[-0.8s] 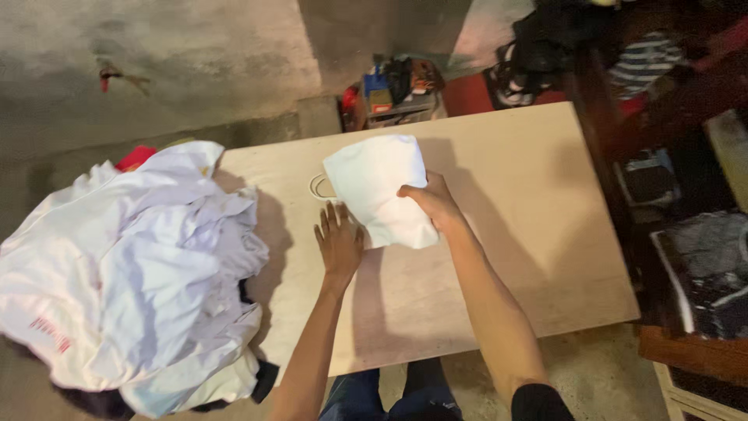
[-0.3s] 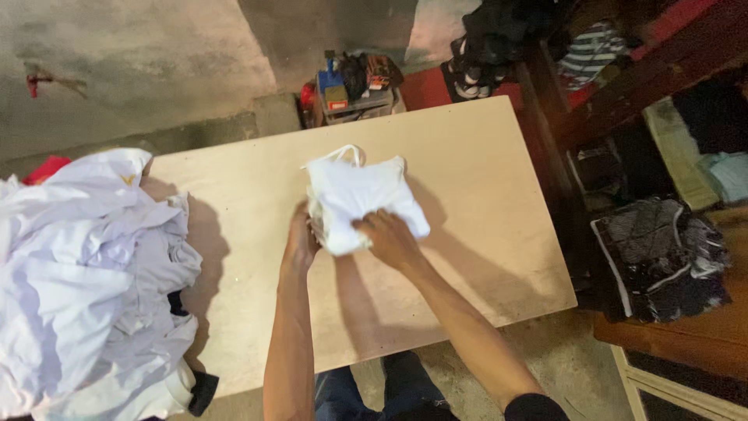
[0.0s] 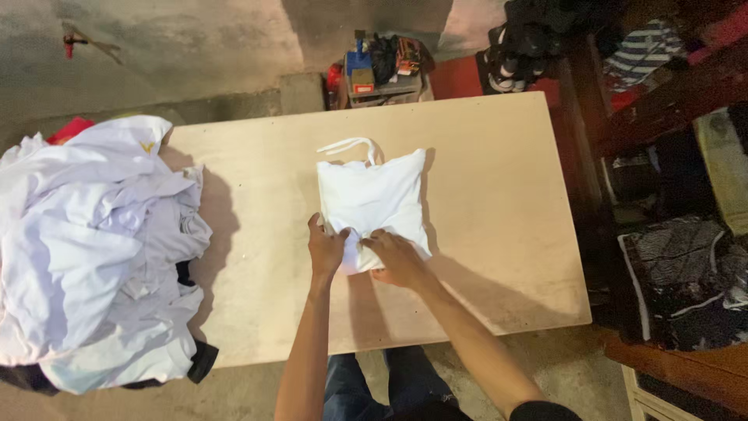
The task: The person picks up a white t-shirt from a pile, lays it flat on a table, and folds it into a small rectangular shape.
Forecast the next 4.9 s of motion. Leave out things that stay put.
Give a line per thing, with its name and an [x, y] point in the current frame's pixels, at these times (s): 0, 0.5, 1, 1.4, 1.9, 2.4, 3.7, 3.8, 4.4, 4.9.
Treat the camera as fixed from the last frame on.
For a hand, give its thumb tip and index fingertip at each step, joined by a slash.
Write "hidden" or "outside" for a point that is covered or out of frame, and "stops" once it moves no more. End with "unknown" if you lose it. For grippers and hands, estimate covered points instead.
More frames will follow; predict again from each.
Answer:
left hand: [347, 229]/[319, 216] [351, 235]/[337, 237] [331, 195]/[320, 190] [329, 175]/[324, 163] [336, 190]/[312, 175] [367, 214]/[355, 186] [324, 211]/[297, 194] [334, 204]/[308, 183] [370, 195]/[343, 163] [337, 192]/[304, 176]
right hand: [376, 268]/[367, 242] [397, 211]/[410, 189] [408, 174]/[421, 150] [412, 161]/[412, 151] [400, 184]/[404, 166] [377, 195]/[387, 166] [418, 200]/[436, 176] [408, 191]/[428, 165] [375, 186]/[380, 160] [404, 174]/[422, 153]

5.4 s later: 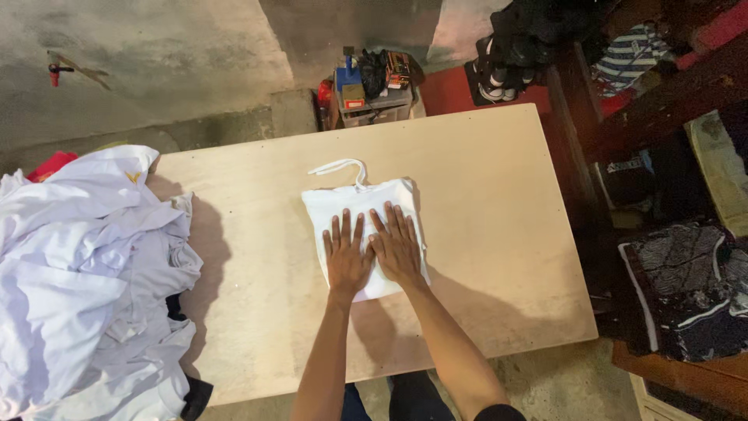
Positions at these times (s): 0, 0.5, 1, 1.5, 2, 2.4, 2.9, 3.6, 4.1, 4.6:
folded white garment with drawstring: [366, 239] [366, 239] [362, 245] [368, 268] [373, 267] [394, 242] [520, 244] outside outside outside
left hand: [374, 244]/[360, 215] [326, 250]/[303, 233] [333, 247]/[313, 248] [328, 262]/[325, 264] [359, 255]/[330, 249] [380, 223]/[359, 210] [503, 217]/[479, 197] [733, 284]/outside [733, 263]/outside [737, 304]/[736, 263]
right hand: [374, 236]/[375, 209] [416, 227]/[423, 204] [391, 239]/[412, 222] [410, 255]/[416, 255] [395, 246]/[417, 244] [417, 228]/[431, 221] [547, 235]/[561, 221] outside [747, 320]/outside [728, 316]/outside

